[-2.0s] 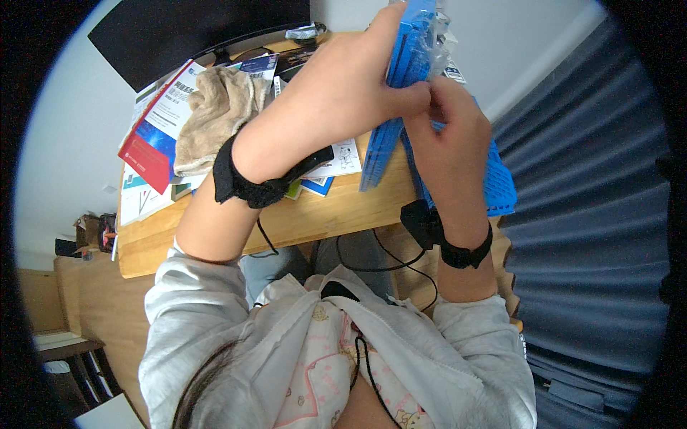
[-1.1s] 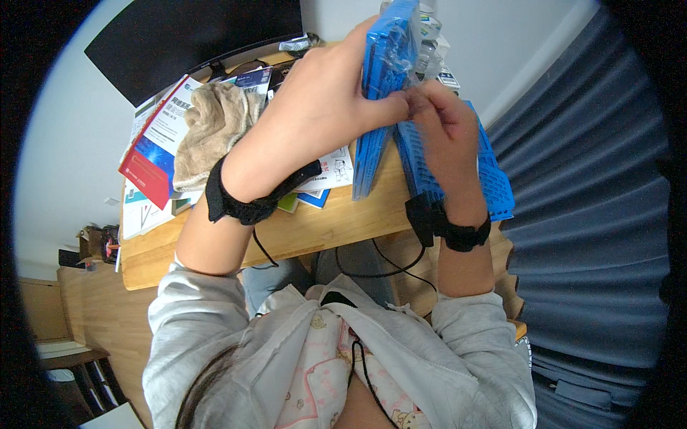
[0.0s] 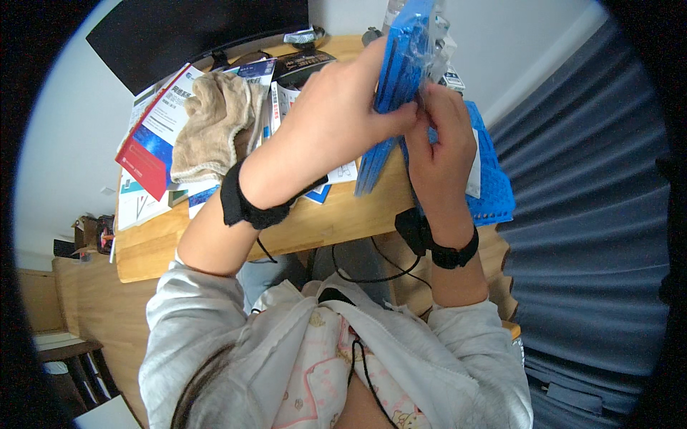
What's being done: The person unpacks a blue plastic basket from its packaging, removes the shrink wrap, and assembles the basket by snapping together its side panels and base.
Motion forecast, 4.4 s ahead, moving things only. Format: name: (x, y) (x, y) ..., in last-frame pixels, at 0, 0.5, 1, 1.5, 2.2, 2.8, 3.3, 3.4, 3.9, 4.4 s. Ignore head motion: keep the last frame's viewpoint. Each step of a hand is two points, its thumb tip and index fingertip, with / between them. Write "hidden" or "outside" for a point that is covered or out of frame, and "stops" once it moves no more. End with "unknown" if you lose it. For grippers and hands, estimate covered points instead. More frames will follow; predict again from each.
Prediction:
folded blue plastic basket: (395, 84) (394, 82) (390, 90) (386, 96) (383, 97) (390, 107) (383, 111) stops
clear plastic wrap: (415, 62) (415, 61) (408, 71) (403, 79) (400, 88) (403, 102) (399, 107) stops
left hand: (409, 113)/(395, 81) (408, 113)/(398, 76) (408, 125)/(399, 65) (399, 137)/(393, 71) (392, 141)/(381, 75) (390, 155)/(383, 97) (385, 159)/(379, 97) (383, 161)/(375, 97) (382, 160)/(372, 102) (378, 162)/(367, 126)
right hand: (413, 115)/(421, 100) (413, 114)/(421, 101) (397, 134)/(403, 121) (395, 138)/(404, 122) (391, 150)/(401, 135) (384, 165)/(388, 155) (391, 162)/(396, 153) (391, 164)/(395, 152) (376, 176)/(381, 160) (387, 168)/(390, 164)

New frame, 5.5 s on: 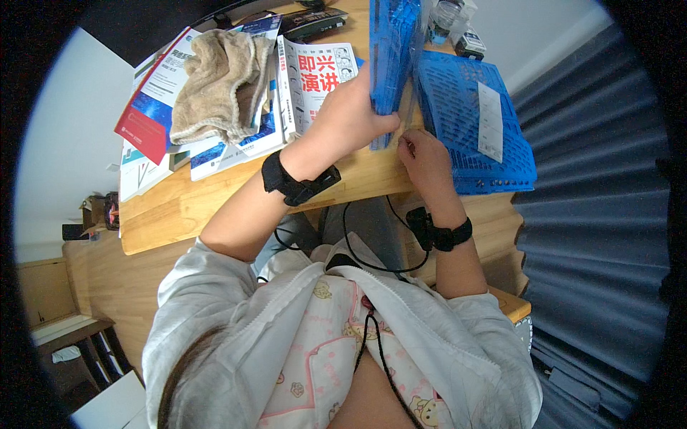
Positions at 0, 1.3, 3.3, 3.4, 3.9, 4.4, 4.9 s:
folded blue plastic basket: (392, 62) (363, 45) (427, 10) (427, 10) outside (437, 43) (440, 24)
clear plastic wrap: (408, 64) (380, 46) (429, 1) (429, 2) outside outside outside
left hand: (393, 118)/(388, 85) (377, 106)/(370, 73) (414, 98)/(383, 23) (419, 85)/(385, 4) (427, 8)/outside (437, 6)/outside outside
right hand: (400, 141)/(404, 140) (402, 138)/(407, 141) outside outside (454, 10)/outside (447, 5)/outside outside

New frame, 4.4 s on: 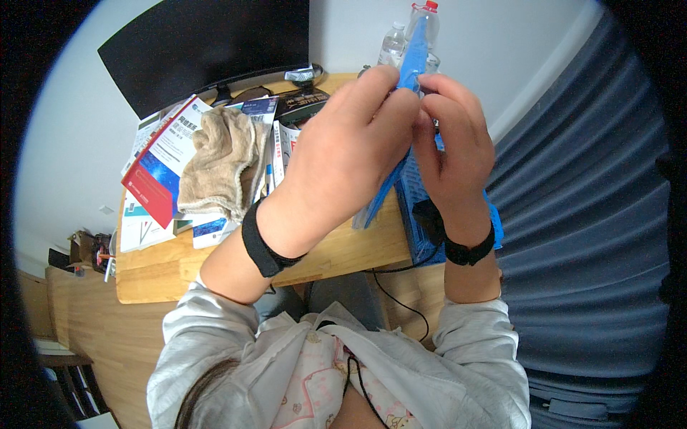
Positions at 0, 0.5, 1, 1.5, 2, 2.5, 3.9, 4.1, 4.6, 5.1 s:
folded blue plastic basket: (401, 156) (404, 139) (404, 147) (397, 124) (396, 122) (397, 123) (349, 116) (340, 111) (323, 105) (307, 134)
clear plastic wrap: (414, 86) (411, 107) (415, 104) (405, 105) (406, 106) (405, 105) (361, 101) (356, 99) (337, 95) (308, 125)
left hand: (403, 123)/(411, 108) (390, 117)/(392, 108) (396, 109)/(398, 99) (381, 94)/(369, 95) (349, 70)/(347, 78) (359, 81)/(336, 54) (362, 137)/(335, 101) (341, 125)/(320, 100) (290, 115)/(271, 93) (201, 138)/(217, 120)
right hand: (412, 117)/(420, 100) (422, 110)/(430, 96) (414, 104)/(425, 92) (458, 87)/(446, 91) (465, 93)/(451, 95) (457, 92)/(441, 89) (456, 95)/(437, 92) (448, 99)/(433, 98) (436, 91)/(426, 86) (419, 94)/(402, 102)

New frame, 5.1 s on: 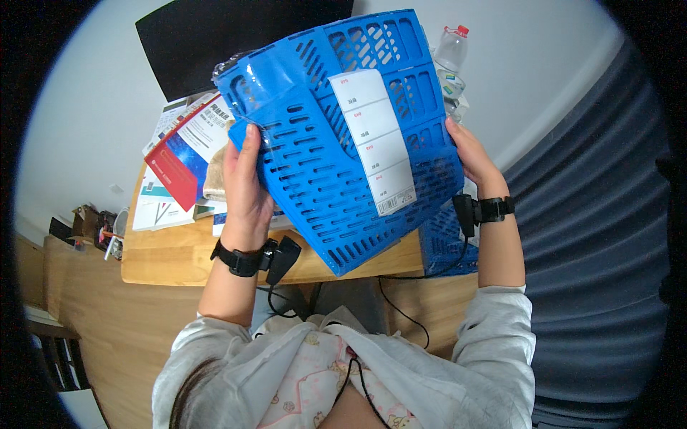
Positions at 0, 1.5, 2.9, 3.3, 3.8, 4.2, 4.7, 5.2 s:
folded blue plastic basket: (343, 139) (344, 132) (315, 100) (315, 103) (312, 101) (312, 98) (311, 99) (306, 94)
clear plastic wrap: (346, 131) (344, 127) (320, 98) (321, 92) (316, 96) (316, 95) (315, 96) (310, 91)
left hand: (247, 125)/(262, 112) (265, 153)/(271, 136) (240, 116)/(253, 108) (240, 127)/(253, 112) (239, 120)/(251, 111) (245, 123)/(248, 111) (244, 121)/(251, 110) (235, 117)/(242, 110)
right hand: (446, 116)/(428, 121) (478, 110)/(460, 115) (400, 185)/(407, 180) (412, 174)/(414, 169) (402, 183)/(410, 176) (398, 190)/(406, 182) (403, 188)/(411, 184) (415, 168)/(421, 169)

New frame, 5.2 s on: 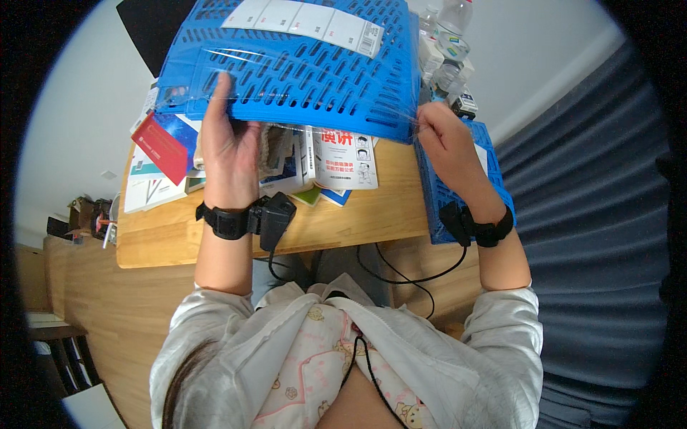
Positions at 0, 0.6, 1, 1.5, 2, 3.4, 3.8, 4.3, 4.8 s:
folded blue plastic basket: (301, 49) (292, 45) (293, 44) (290, 40) (282, 31) (284, 36) stops
clear plastic wrap: (305, 45) (298, 43) (299, 42) (297, 38) (290, 31) stops
left hand: (223, 78)/(230, 71) (213, 80)/(222, 71) (217, 81)/(223, 73) (223, 73)/(234, 60) (196, 88)/(210, 73) (200, 84)/(215, 74) (196, 83)/(212, 72) stops
right hand: (421, 127)/(428, 128) (406, 135)/(419, 138) (403, 139)/(407, 145) (397, 140)/(389, 153) (411, 115)/(400, 124) (408, 115)/(414, 115) (412, 113)/(414, 116) (394, 124)/(396, 128) (396, 131)/(391, 136)

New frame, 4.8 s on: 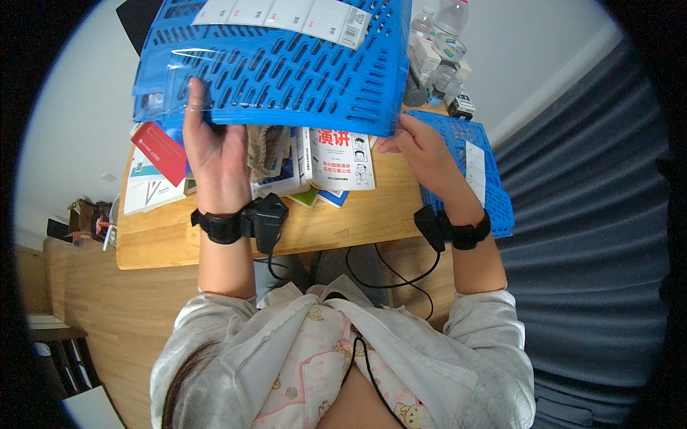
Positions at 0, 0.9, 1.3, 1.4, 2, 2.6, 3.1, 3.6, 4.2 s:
folded blue plastic basket: (279, 41) (301, 54) (315, 60) (319, 63) (318, 92) (337, 111) (340, 113) (326, 116) (328, 117)
clear plastic wrap: (286, 39) (307, 43) (324, 33) (330, 27) (344, 61) (367, 93) (399, 95) (459, 84) (502, 180)
left hand: (194, 82)/(208, 71) (205, 91)/(216, 82) (217, 91)/(226, 80) (218, 91)/(228, 79) (229, 99)/(234, 87) (253, 104)/(261, 95) (262, 104)/(271, 96) (247, 107)/(255, 96) (243, 117)/(250, 108)
right hand: (392, 132)/(387, 137) (419, 124)/(417, 127) (445, 102)/(439, 104) (456, 96)/(449, 98) (472, 93)/(463, 83) (450, 98)/(438, 98) (470, 87)/(458, 92) (519, 108)/(508, 110) (556, 183)/(550, 181)

